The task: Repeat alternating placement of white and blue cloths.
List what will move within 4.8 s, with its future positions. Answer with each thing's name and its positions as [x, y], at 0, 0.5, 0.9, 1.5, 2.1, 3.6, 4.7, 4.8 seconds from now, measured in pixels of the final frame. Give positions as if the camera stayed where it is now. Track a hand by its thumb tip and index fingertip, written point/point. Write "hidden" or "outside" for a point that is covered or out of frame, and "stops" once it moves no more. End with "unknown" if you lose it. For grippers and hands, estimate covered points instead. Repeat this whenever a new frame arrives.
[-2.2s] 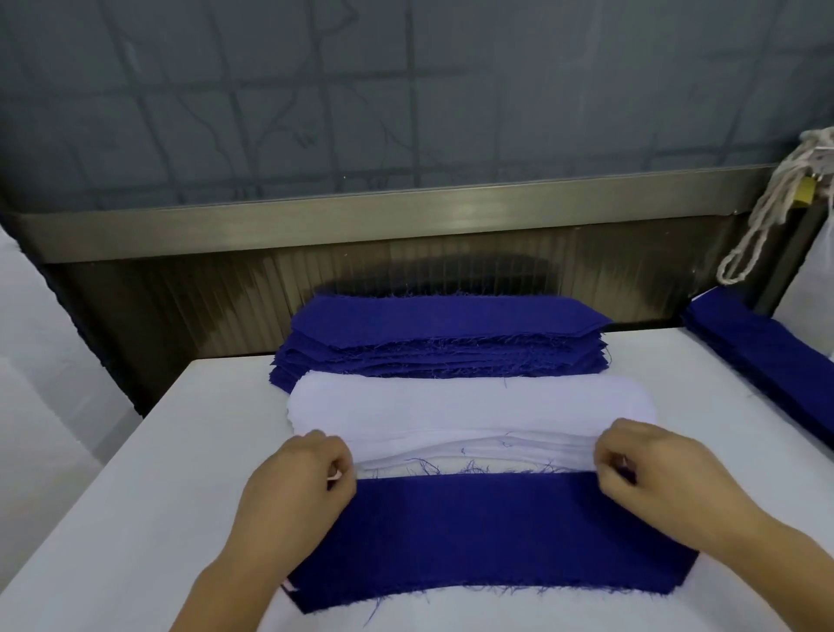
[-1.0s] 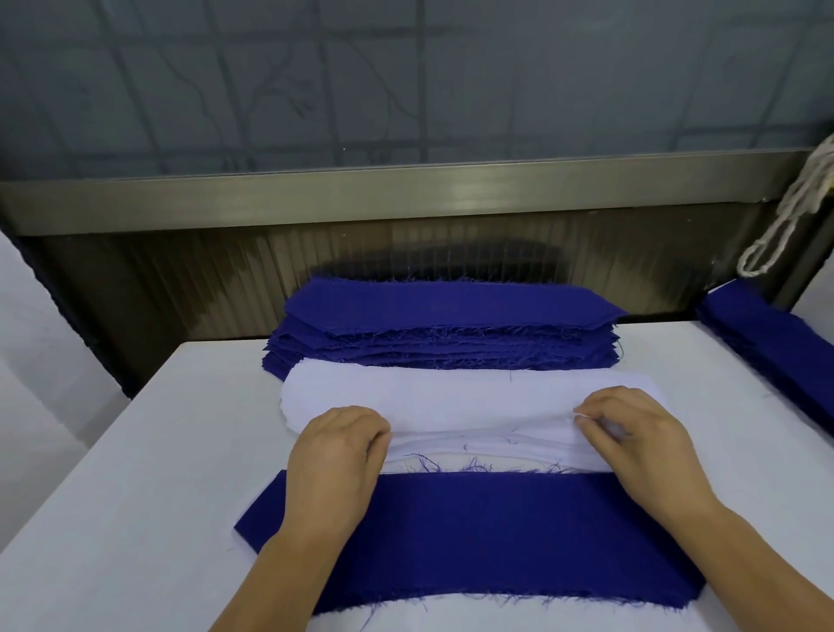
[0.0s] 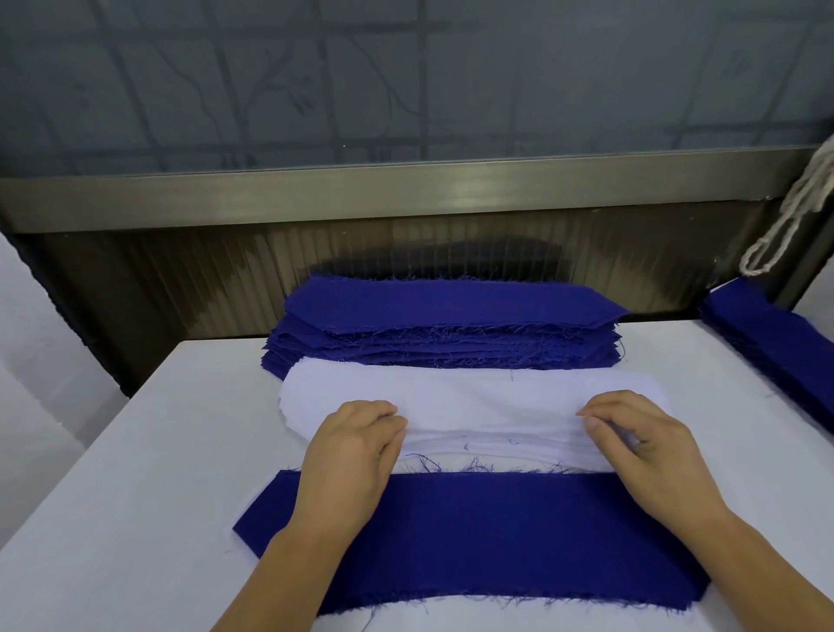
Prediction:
white cloth strip: [477, 397] [478, 399] [484, 413] [477, 470] [489, 541] [495, 548] [493, 528] [493, 528]
left hand: [395, 443]/[403, 427] [398, 439]/[400, 419] [349, 429]/[372, 417] [338, 450]/[351, 457] [333, 543]/[363, 556] [367, 538]/[381, 550] [375, 446]/[385, 427] [378, 447]/[387, 428]
right hand: [589, 425]/[575, 427] [598, 426]/[586, 415] [617, 422]/[599, 423] [622, 444]/[616, 452] [665, 534]/[635, 546] [629, 553]/[602, 539] [588, 431]/[581, 423] [591, 436]/[583, 423]

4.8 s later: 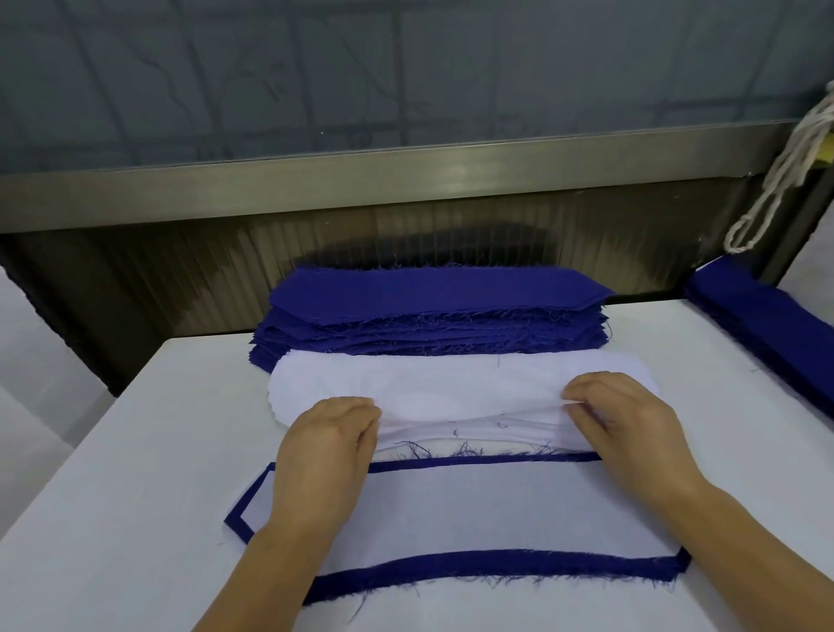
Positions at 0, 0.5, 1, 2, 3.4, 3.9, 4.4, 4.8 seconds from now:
white cloth strip: [465, 386] [468, 393] [479, 417] [477, 489] [471, 508] [470, 511] [475, 511] [476, 507]
left hand: [367, 436]/[376, 417] [389, 443]/[383, 406] [359, 429]/[379, 419] [336, 451]/[344, 461] [300, 553]/[321, 551] [355, 525]/[336, 545] [377, 534]/[396, 514] [362, 507]/[375, 498]
right hand: [578, 417]/[570, 404] [575, 413]/[566, 407] [603, 401]/[595, 416] [605, 452]/[603, 455] [653, 527]/[644, 527] [624, 517]/[638, 538] [619, 525]/[597, 512] [654, 523]/[645, 508]

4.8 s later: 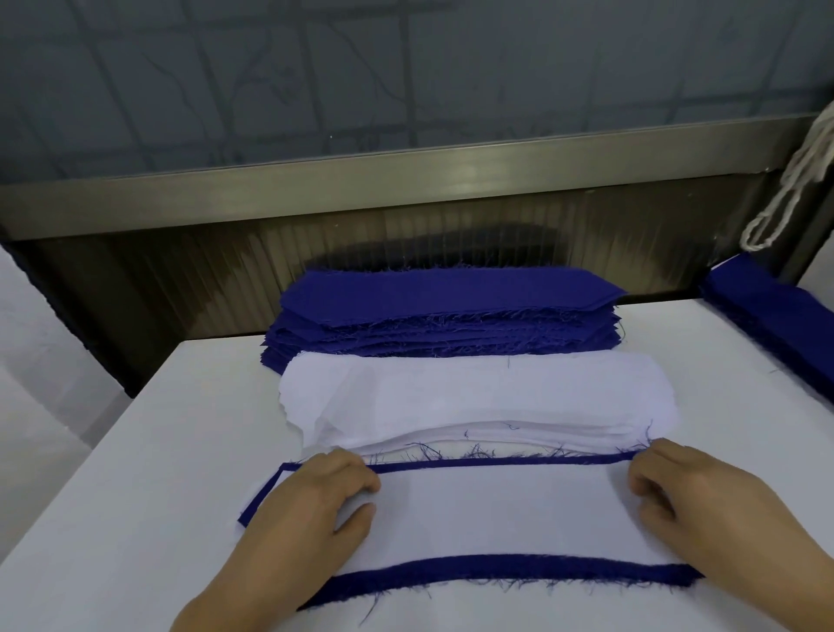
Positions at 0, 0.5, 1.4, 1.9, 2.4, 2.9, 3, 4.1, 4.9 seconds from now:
white cloth strip: [487, 510] [479, 476] stops
blue cloth strip: [450, 291] [450, 291] [456, 286] [463, 283] [477, 354] [502, 533] [499, 537] [477, 539] [481, 518]
left hand: [373, 509]/[386, 500] [401, 323]/[400, 285] [389, 309]/[397, 310] [391, 293]/[407, 285] [365, 344]/[391, 332] [354, 502]/[380, 503] [346, 511]/[368, 510] [313, 493]/[318, 497] [317, 535]/[341, 531]
right hand: [670, 528]/[661, 512] [552, 332]/[541, 304] [536, 301]/[533, 302] [552, 302]/[539, 297] [596, 338]/[584, 334] [611, 471]/[601, 484] [611, 476]/[600, 487] [625, 493]/[613, 499] [662, 532]/[634, 522]

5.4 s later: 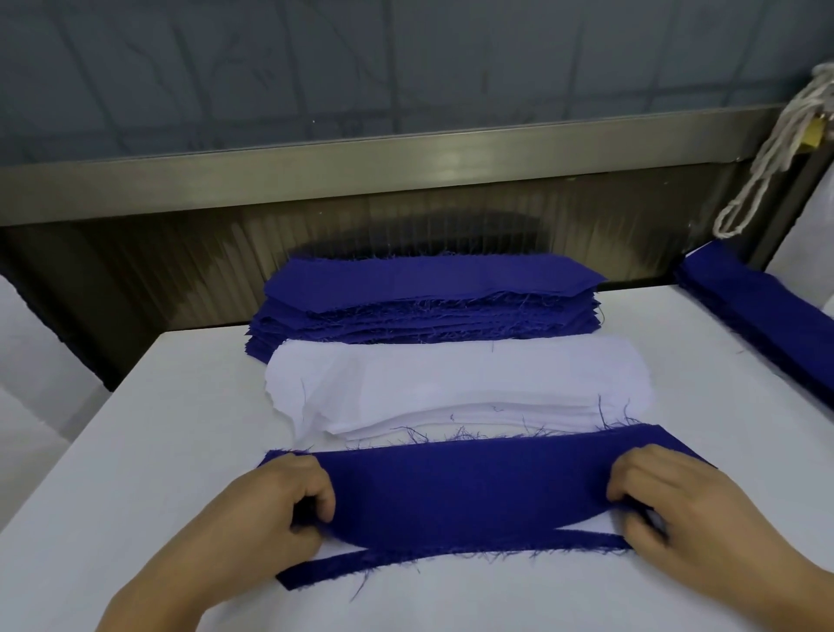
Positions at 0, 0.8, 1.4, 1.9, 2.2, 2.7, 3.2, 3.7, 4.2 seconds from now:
blue cloth strip: [472, 490] [474, 504] [479, 548] stops
white cloth strip: [459, 371] [459, 371] [459, 371] [462, 370] [462, 371] [462, 378] [473, 450] [479, 432] [477, 490]
left hand: [313, 532]/[327, 520] [384, 501]/[391, 493] [371, 441]/[374, 395] [368, 409]/[372, 417] [371, 417]/[371, 416] [313, 422]/[335, 396] [337, 465]/[350, 449] [355, 440]/[364, 441] [333, 529]/[352, 521]
right hand: [632, 507]/[625, 509] [583, 507]/[588, 502] [553, 406]/[544, 391] [550, 393]/[557, 397] [554, 389]/[546, 389] [588, 400]/[578, 398] [611, 425]/[607, 432] [606, 411]/[603, 418] [636, 487]/[617, 485]

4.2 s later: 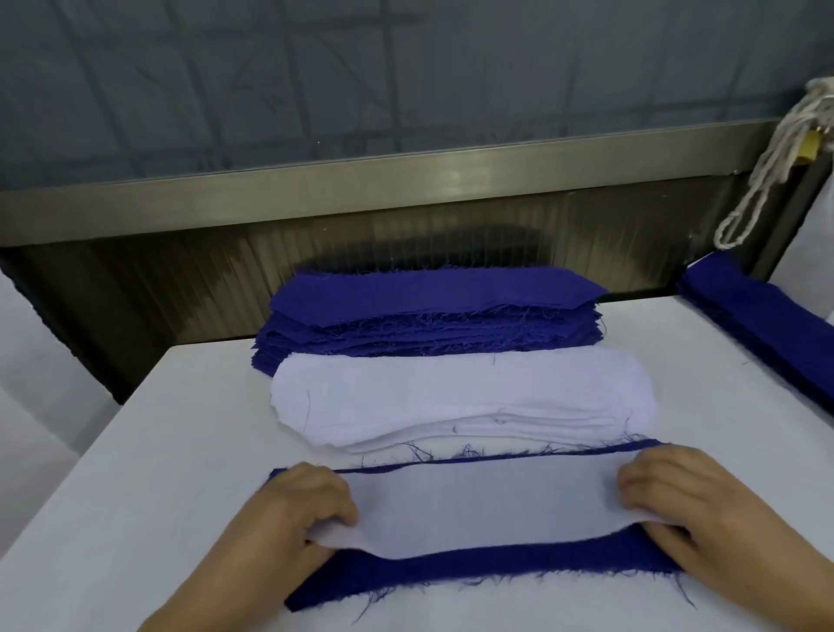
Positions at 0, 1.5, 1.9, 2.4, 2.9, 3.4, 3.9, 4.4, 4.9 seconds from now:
white cloth strip: [463, 384] [463, 384] [463, 384] [463, 384] [462, 383] [462, 381] [462, 378] [456, 371] [473, 470]
left hand: [336, 542]/[355, 535] [350, 452]/[355, 452] [383, 422]/[367, 372] [371, 434]/[373, 410] [367, 427]/[371, 426] [363, 418]/[375, 409] [375, 410]/[377, 402] [311, 410]/[321, 387] [312, 446]/[333, 458]
right hand: [639, 500]/[621, 499] [618, 464]/[601, 446] [559, 423]/[546, 391] [569, 406]/[559, 398] [564, 406]/[557, 405] [574, 396]/[563, 388] [576, 382]/[563, 377] [591, 373]/[583, 367] [611, 434]/[601, 446]

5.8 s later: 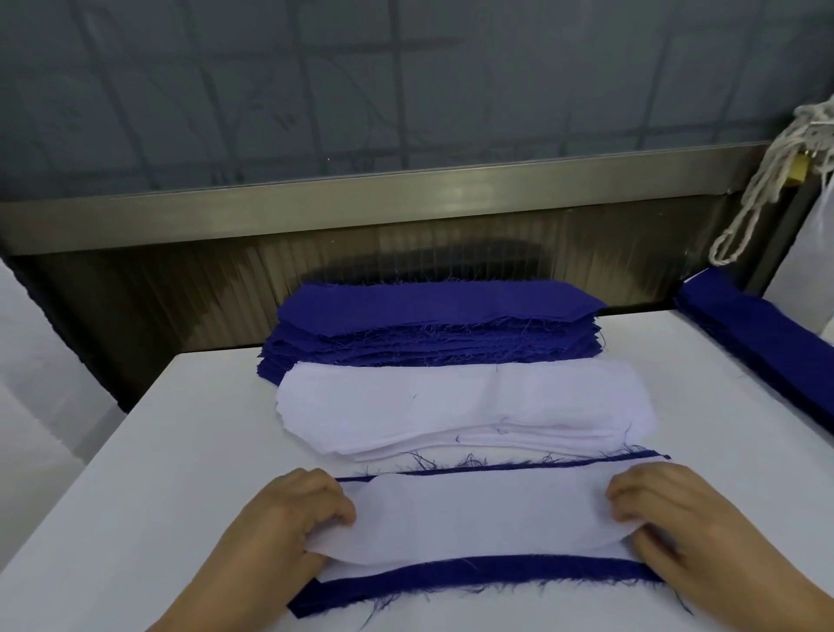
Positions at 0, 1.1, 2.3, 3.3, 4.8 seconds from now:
left hand: [319, 571]/[349, 539] [259, 554]/[312, 529] [333, 535]/[356, 537] [410, 318]/[409, 280] [412, 316]/[408, 311]
right hand: [630, 506]/[615, 516] [652, 536]/[637, 533] [647, 538]/[626, 529] [530, 320]/[516, 293] [506, 312]/[506, 307]

